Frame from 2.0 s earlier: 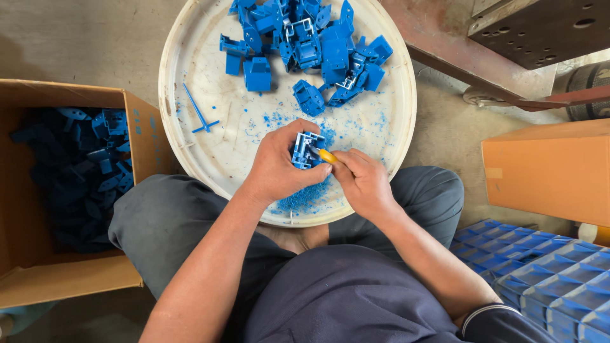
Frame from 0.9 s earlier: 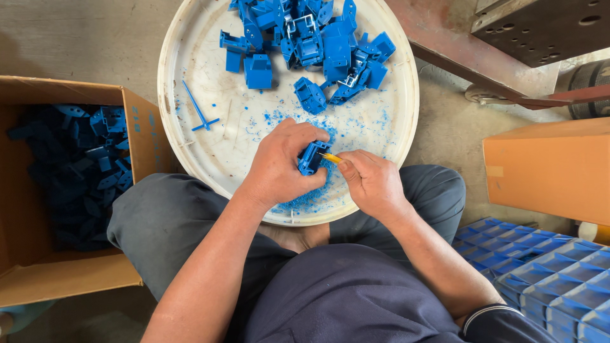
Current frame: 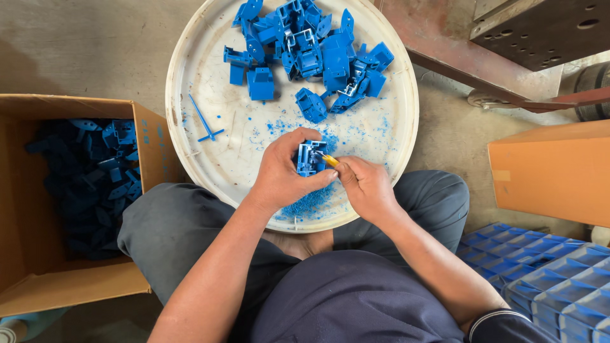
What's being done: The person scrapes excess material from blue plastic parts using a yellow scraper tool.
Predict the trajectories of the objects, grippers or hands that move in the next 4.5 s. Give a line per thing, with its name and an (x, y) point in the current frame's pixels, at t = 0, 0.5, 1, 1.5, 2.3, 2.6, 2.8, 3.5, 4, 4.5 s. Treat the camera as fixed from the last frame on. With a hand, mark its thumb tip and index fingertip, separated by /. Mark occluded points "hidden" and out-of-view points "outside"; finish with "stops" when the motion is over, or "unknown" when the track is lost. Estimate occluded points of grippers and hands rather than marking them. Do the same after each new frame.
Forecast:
yellow scraper knife: (332, 161) (329, 162) (326, 168) (330, 161) (331, 163) (330, 164) (331, 164) (326, 174) stops
left hand: (333, 176)/(319, 143) (333, 178)/(321, 142) (335, 175)/(322, 145) (335, 173)/(317, 145) (333, 179)/(318, 144) (334, 179)/(319, 145) (334, 179)/(319, 146) (323, 183)/(322, 155) stops
right hand: (338, 166)/(334, 159) (338, 163)/(335, 167) (336, 174)/(331, 169) (335, 169)/(333, 156) (337, 172)/(333, 155) (337, 172)/(333, 156) (337, 172)/(334, 156) (330, 181)/(326, 176) (331, 178)/(329, 164) (330, 181)/(327, 167)

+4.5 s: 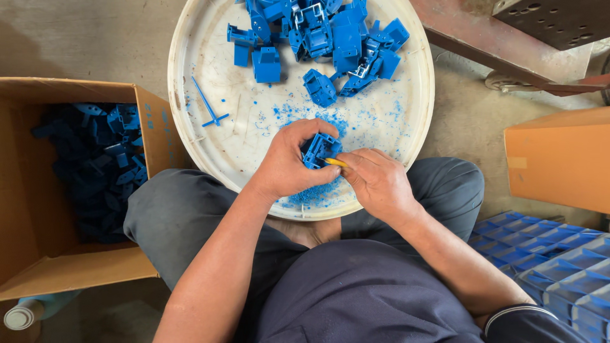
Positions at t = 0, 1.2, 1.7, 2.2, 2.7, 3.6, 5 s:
yellow scraper knife: (336, 163) (340, 167) (342, 167) (378, 152) (371, 153) (363, 137) (357, 158)
left hand: (334, 173)/(334, 140) (337, 177)/(337, 145) (337, 177)/(337, 145) (341, 178)/(331, 127) (301, 147)/(311, 135) (298, 129)/(290, 103) (336, 140)/(330, 134)
right hand: (342, 169)/(339, 155) (344, 175)/(343, 158) (345, 177)/(344, 160) (370, 161)/(364, 148) (361, 160)/(357, 148) (348, 154)/(348, 122) (332, 170)/(352, 156)

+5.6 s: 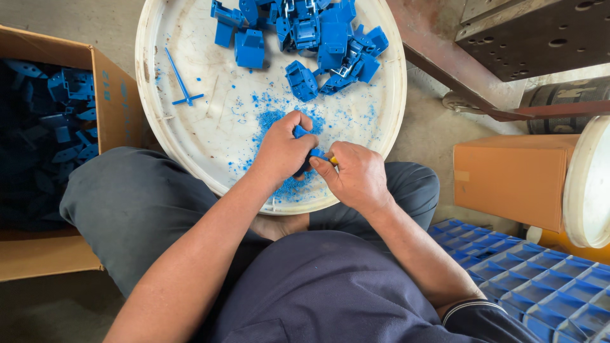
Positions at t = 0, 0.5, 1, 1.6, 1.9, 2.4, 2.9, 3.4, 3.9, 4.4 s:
blue plastic part: (306, 148) (303, 134) (316, 140) (313, 137) (307, 134) (310, 137) (308, 147) (310, 154) (310, 162) (309, 163)
yellow scraper knife: (333, 160) (345, 156) (335, 158) (323, 177) (349, 151) (345, 160) (353, 153) (350, 167) (343, 156) (337, 157)
left hand: (316, 140)/(311, 131) (315, 128)/(306, 115) (331, 132)/(318, 121) (321, 120)/(310, 108) (288, 100)/(302, 110) (298, 102)/(308, 115) (301, 105)/(313, 118) (311, 116)/(317, 124) (316, 126)/(320, 133) (314, 124)/(320, 131)
right hand: (310, 163)/(333, 161) (312, 166)/(338, 162) (307, 169)/(335, 167) (304, 183)/(321, 182) (318, 157)/(332, 143) (321, 158)/(325, 149) (324, 156)/(334, 142) (327, 155)/(334, 152) (313, 170)/(331, 150) (308, 168)/(337, 160)

